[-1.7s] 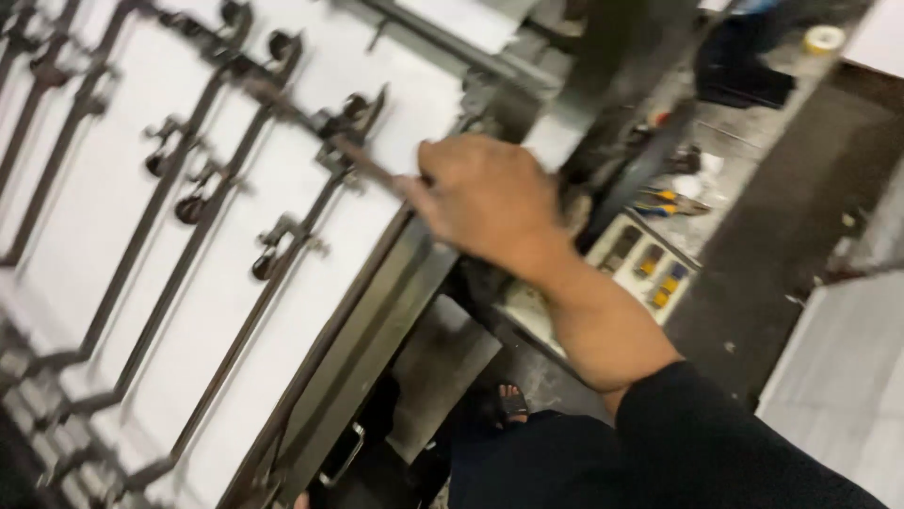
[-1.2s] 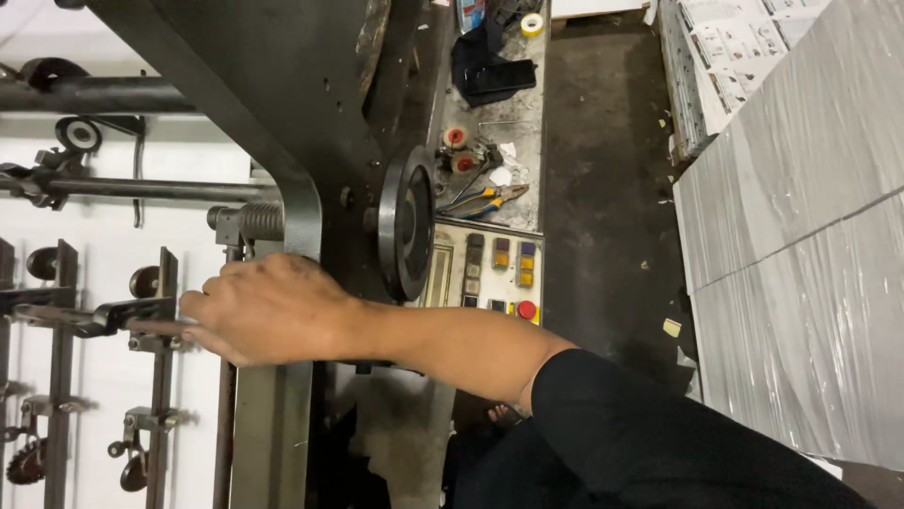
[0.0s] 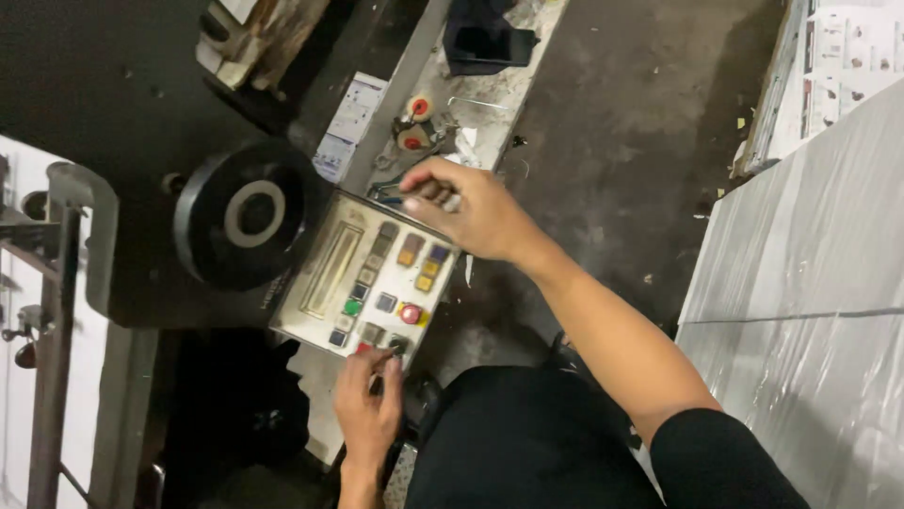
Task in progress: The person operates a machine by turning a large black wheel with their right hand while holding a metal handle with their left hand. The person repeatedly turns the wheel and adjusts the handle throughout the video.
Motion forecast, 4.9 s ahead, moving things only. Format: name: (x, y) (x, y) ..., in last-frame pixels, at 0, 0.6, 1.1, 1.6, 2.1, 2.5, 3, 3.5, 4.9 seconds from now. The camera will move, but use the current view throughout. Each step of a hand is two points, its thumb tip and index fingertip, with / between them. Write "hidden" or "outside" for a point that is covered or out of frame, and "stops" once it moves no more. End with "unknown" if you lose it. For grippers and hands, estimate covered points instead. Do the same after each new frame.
left hand: (394, 361)/(387, 356) (584, 261)/(568, 263) (595, 257)/(579, 261) (599, 254)/(582, 263) (598, 242)/(583, 254) (593, 240)/(578, 250) (593, 264)/(577, 274) (544, 331)/(521, 323) outside
right hand: (406, 207)/(406, 189) (640, 219)/(631, 221) (651, 239)/(641, 240) (649, 236)/(638, 240) (650, 218)/(640, 224) (655, 219)/(646, 225) (648, 217)/(638, 222) (582, 207)/(562, 207) (75, 380)/(103, 384)

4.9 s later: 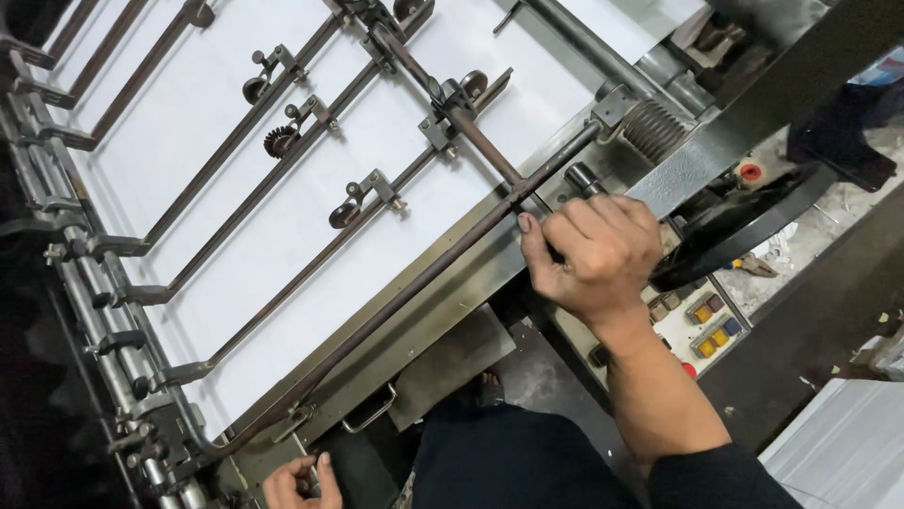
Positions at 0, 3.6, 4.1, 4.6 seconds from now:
small metal adjustment handle: (301, 450) (299, 482) stops
left hand: (324, 459)/(310, 469) (315, 477)/(303, 497) stops

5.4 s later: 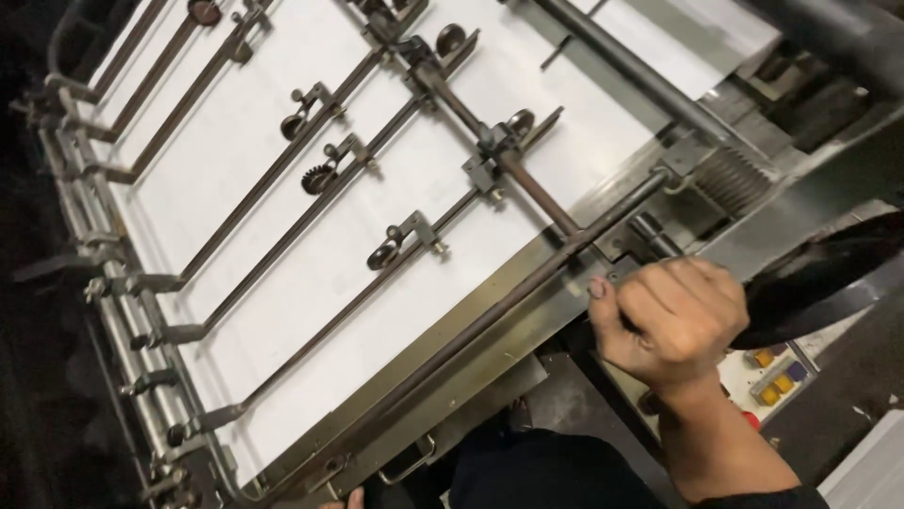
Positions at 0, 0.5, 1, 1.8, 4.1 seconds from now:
right hand: (600, 267)/(632, 308) (612, 275)/(643, 316) (600, 276)/(634, 307) (610, 275)/(625, 309) (623, 280)/(626, 300)

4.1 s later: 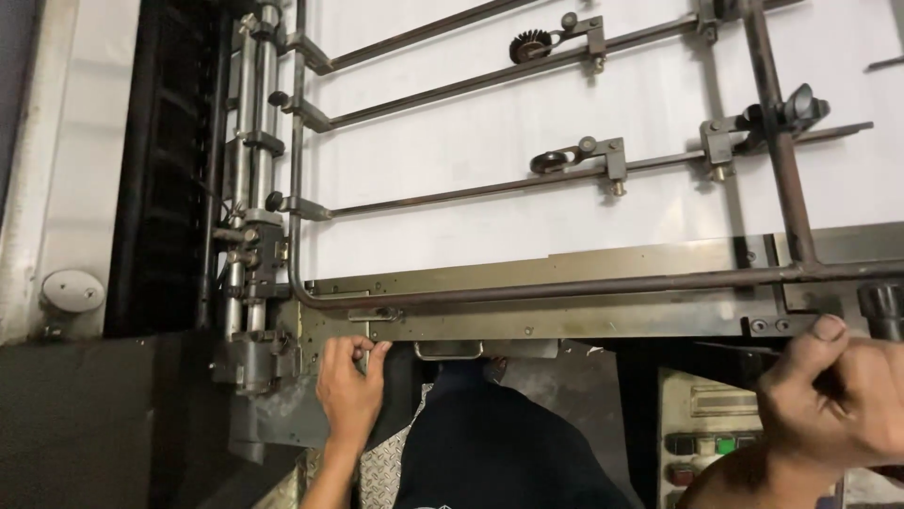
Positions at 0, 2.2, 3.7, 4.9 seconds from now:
right hand: (843, 355)/(816, 372) (866, 356)/(852, 406) (835, 360)/(814, 385) (833, 362)/(809, 386)

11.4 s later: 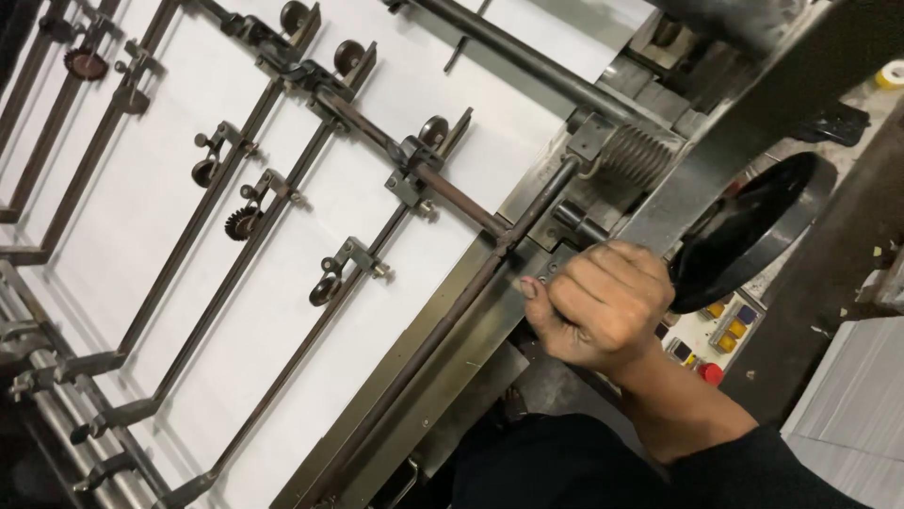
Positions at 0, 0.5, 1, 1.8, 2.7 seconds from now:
right hand: (531, 270)/(567, 302) (535, 266)/(571, 302) (519, 273)/(556, 304) (510, 269)/(551, 288) (512, 271)/(548, 286)

